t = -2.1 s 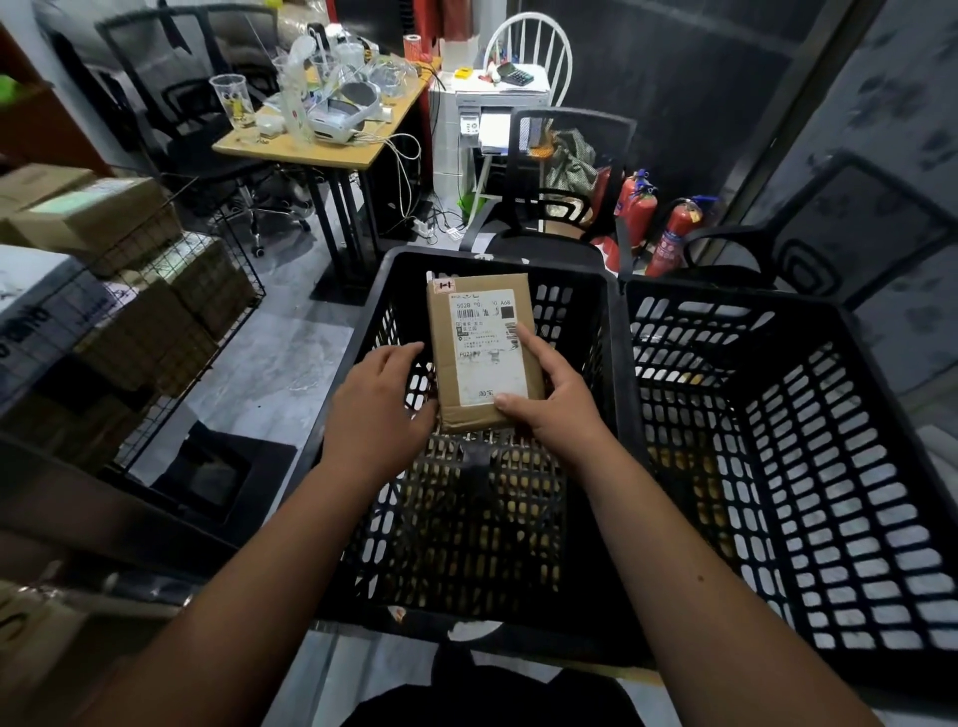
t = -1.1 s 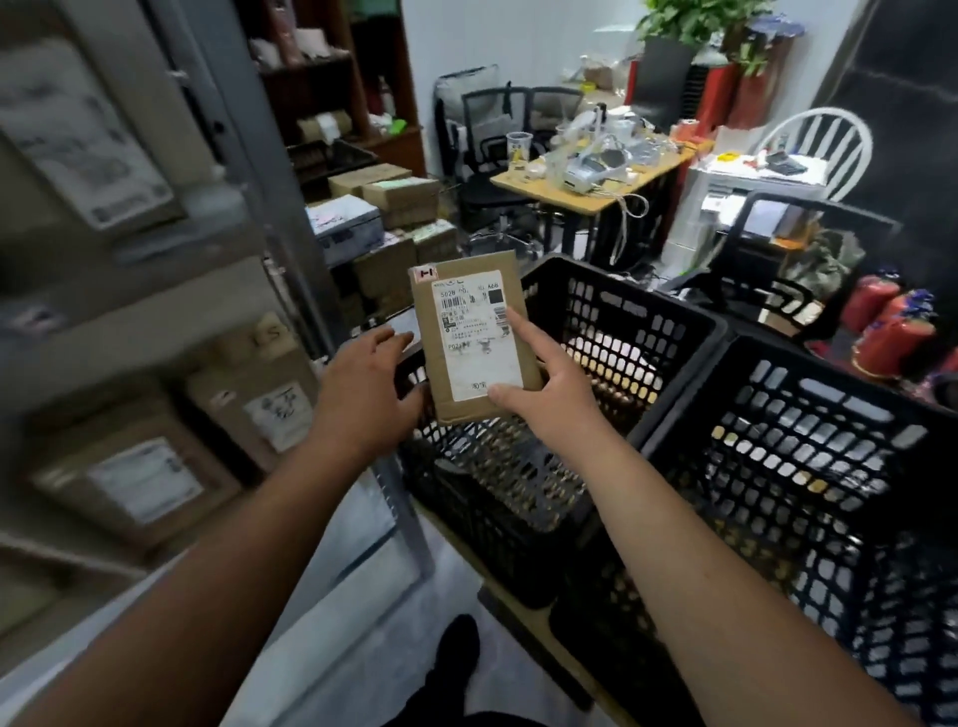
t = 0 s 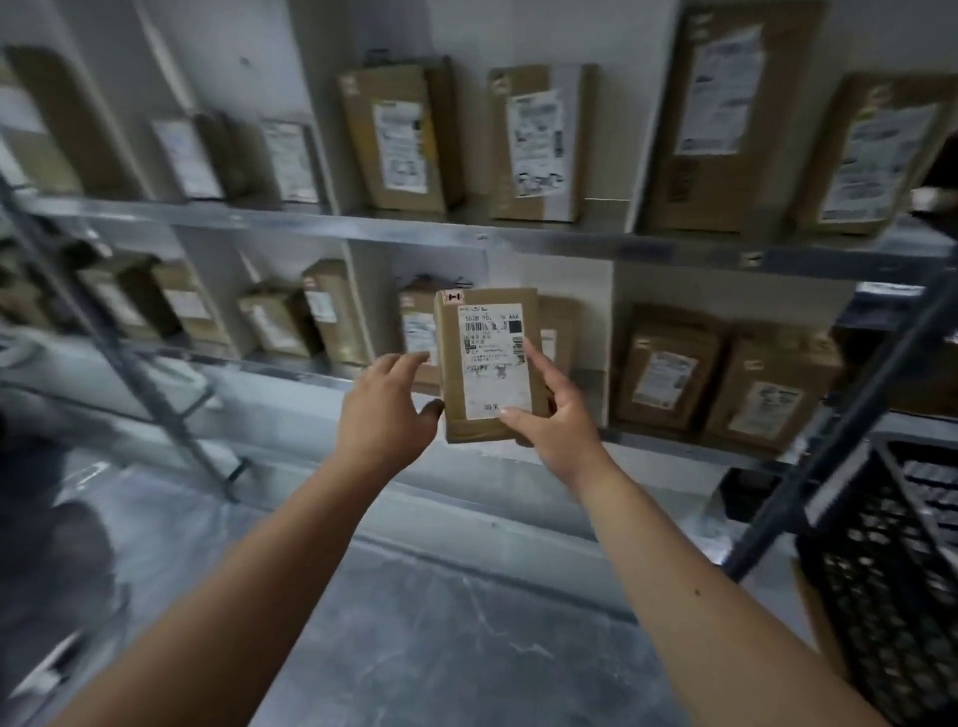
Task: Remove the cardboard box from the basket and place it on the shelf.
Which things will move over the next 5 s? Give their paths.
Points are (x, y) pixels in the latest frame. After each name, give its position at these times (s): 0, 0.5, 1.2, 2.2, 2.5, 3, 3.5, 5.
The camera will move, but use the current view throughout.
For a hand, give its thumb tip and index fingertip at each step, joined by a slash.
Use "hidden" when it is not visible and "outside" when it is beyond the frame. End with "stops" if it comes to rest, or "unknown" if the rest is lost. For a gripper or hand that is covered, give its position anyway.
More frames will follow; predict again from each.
small cardboard box with white label, sticker 1-1: (491, 364) (195, 367) (26, 271) (51, 138) (63, 135) (90, 145) (104, 142) (104, 141)
left hand: (440, 402)/(423, 353) (163, 414)/(134, 366) outside (27, 169)/(15, 136) (45, 159)/(38, 121) (87, 166)/(78, 125) (103, 169)/(94, 123) (66, 232)/(73, 204)
right hand: (503, 411)/(522, 337) (214, 412)/(214, 338) (58, 314)/(49, 245) (66, 178)/(53, 124) (75, 174)/(60, 107) (98, 186)/(73, 107) (113, 181)/(83, 100) (85, 232)/(100, 202)

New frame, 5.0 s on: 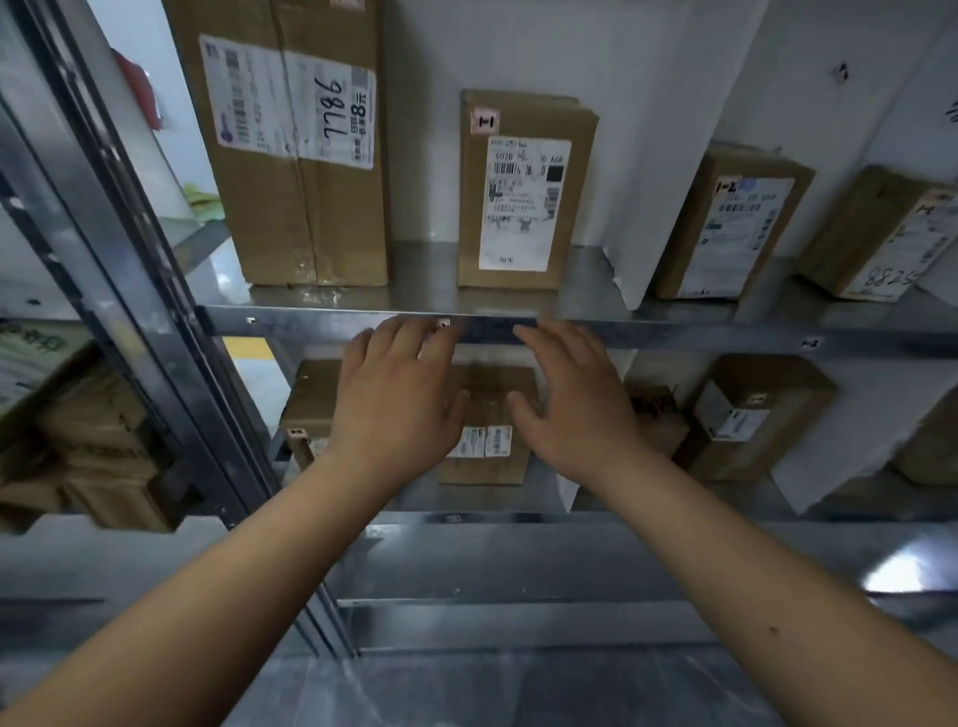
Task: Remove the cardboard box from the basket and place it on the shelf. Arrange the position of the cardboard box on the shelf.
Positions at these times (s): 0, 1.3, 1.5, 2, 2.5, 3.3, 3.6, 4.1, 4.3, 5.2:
large cardboard box marked 7786: (292, 127) (292, 127) (292, 127) (292, 127) (292, 127) (313, 135) (321, 135) (314, 127) stops
left hand: (461, 393)/(449, 330) outside outside (916, 576)/(885, 457) (421, 454)/(367, 357) (308, 245)/(249, 140) (294, 238)/(255, 140) (290, 256)/(266, 178) (337, 295)/(322, 214) (482, 256)/(487, 171)
right hand: (512, 390)/(521, 323) outside outside outside/(936, 488) (506, 451)/(479, 374) (344, 252)/(356, 138) (360, 248)/(362, 154) (377, 278)/(371, 171) (411, 295)/(404, 210) (549, 272)/(543, 170)

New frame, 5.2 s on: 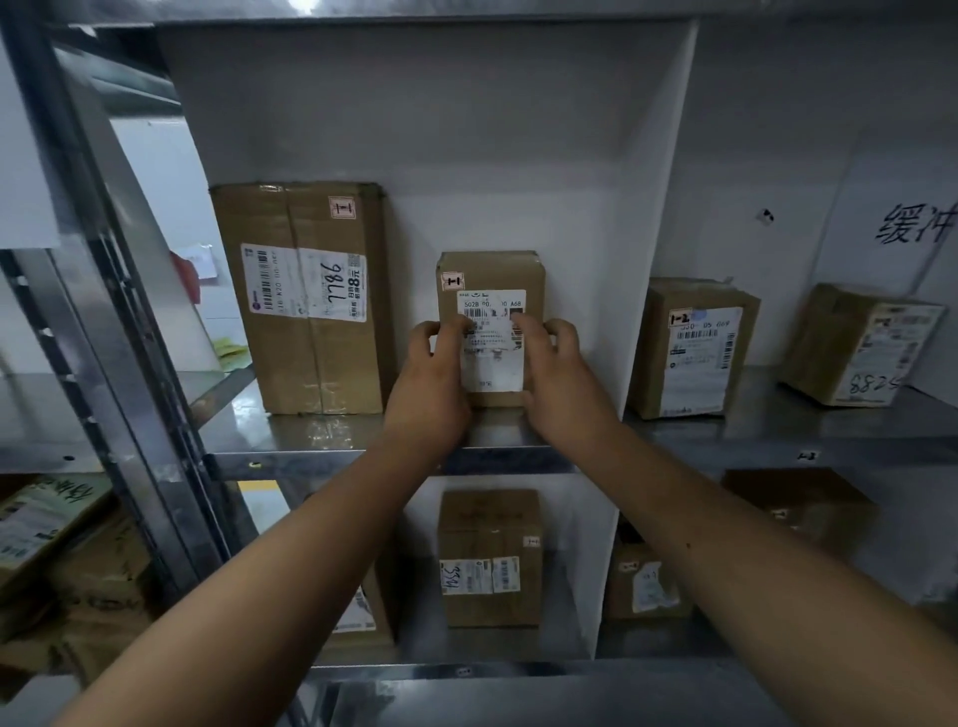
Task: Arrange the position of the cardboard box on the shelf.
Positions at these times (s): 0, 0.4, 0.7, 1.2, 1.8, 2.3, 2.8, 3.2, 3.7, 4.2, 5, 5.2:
small taped cardboard box, sticker 1-2: (693, 351) (693, 351) (693, 351) (693, 351) (693, 351) (688, 344) (671, 338) (654, 338) stops
left hand: (466, 391)/(464, 321) (470, 392)/(463, 322) (488, 422)/(480, 354) (626, 504)/(625, 434) (732, 446)/(717, 375) (693, 407)/(691, 321) (695, 400)/(672, 318) (718, 423)/(692, 339) (878, 401)/(873, 320) (857, 366)/(873, 286) (926, 429)/(907, 358) outside
right hand: (532, 400)/(515, 316) (532, 408)/(518, 319) (534, 418)/(533, 352) (687, 525)/(696, 447) (781, 440)/(775, 374) (728, 391)/(745, 293) (718, 384)/(730, 289) (754, 411)/(771, 313) (922, 405)/(941, 321) (887, 384)/(933, 284) outside outside

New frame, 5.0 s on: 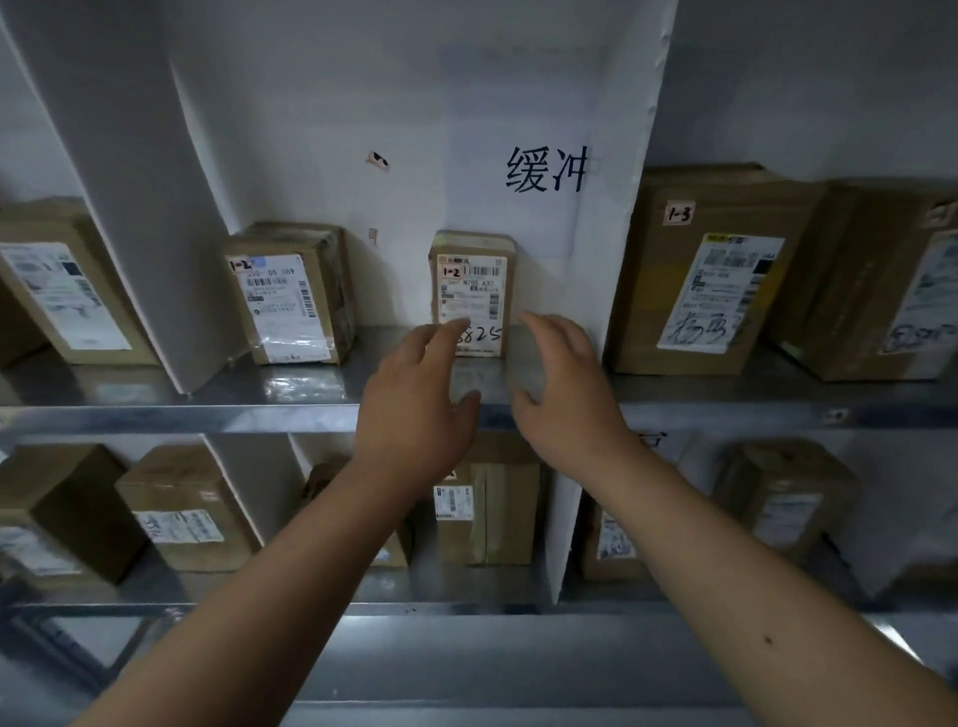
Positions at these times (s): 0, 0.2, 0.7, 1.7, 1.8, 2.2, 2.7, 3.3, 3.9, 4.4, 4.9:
cardboard box with yellow tape, sticker 1-3: (709, 273) (709, 273) (709, 273) (668, 267) (668, 267) (650, 268) stops
cardboard box with white tape marked 5082: (876, 282) (876, 282) (876, 282) (876, 282) (876, 282) (876, 282) (895, 280) (867, 281) (879, 281) stops
left hand: (475, 395)/(460, 320) (523, 436)/(517, 380) (698, 400)/(714, 315) (688, 365)/(687, 286) (691, 376)/(693, 300) (822, 399)/(833, 322) (938, 352)/(957, 255) (884, 348)/(916, 257) (928, 401)/outside outside outside
right hand: (521, 388)/(520, 311) (570, 419)/(572, 348) (742, 388)/(760, 303) (744, 352)/(762, 252) (758, 359)/(764, 273) (896, 398)/(892, 334) outside (946, 350)/outside outside outside outside

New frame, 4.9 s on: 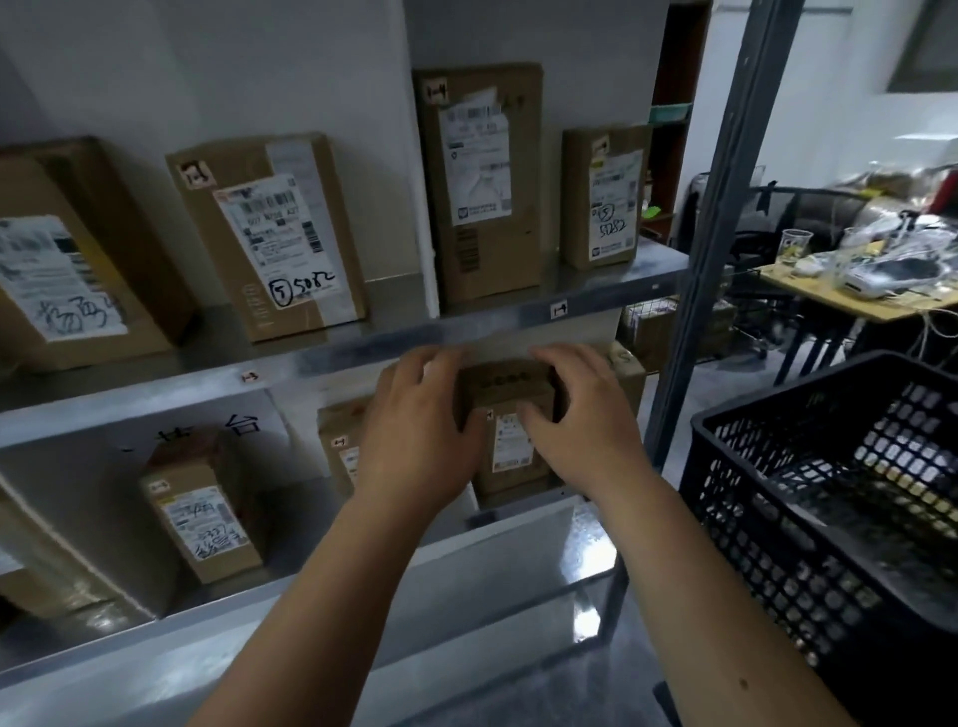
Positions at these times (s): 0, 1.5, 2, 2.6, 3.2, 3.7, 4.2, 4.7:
small narrow cardboard box, sticker 1-4: (603, 196) (603, 196) (603, 196) (595, 197) (573, 195) (575, 202) (575, 202) hidden
left hand: (481, 405)/(463, 340) (515, 294)/(507, 235) (606, 265)/(607, 192) (596, 228)/(590, 139) (588, 218)/(583, 140) (626, 280)/(608, 244) (610, 436)/(594, 413) (593, 486)/(586, 448)
right hand: (519, 404)/(529, 348) (552, 272)/(547, 211) (642, 273)/(644, 208) (622, 246)/(635, 147) (610, 251)/(611, 171) (651, 290)/(635, 247) (637, 438)/(625, 408) (624, 480)/(615, 448)

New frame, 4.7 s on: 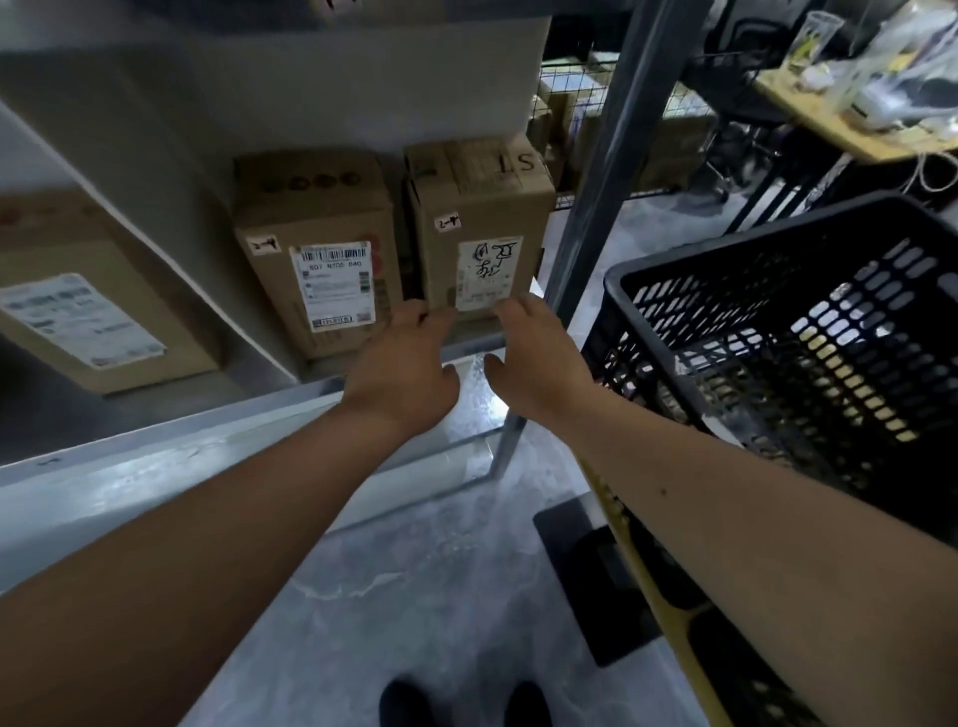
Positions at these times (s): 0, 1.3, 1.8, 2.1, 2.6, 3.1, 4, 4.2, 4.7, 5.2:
left hand: (446, 364)/(447, 306) (462, 325)/(449, 273) (400, 396)/(372, 342) (343, 387)/(317, 330) (344, 370)/(324, 320) (335, 395)/(310, 336) (26, 584)/outside outside (46, 427)/(19, 379) (88, 346)/(63, 336)
right hand: (494, 357)/(491, 309) (486, 326)/(514, 238) (468, 381)/(462, 314) (412, 382)/(408, 312) (397, 360)/(385, 270) (411, 381)/(389, 308) (94, 560)/(97, 472) (62, 532)/(83, 440) (116, 411)/(130, 360) (149, 324)/(183, 305)

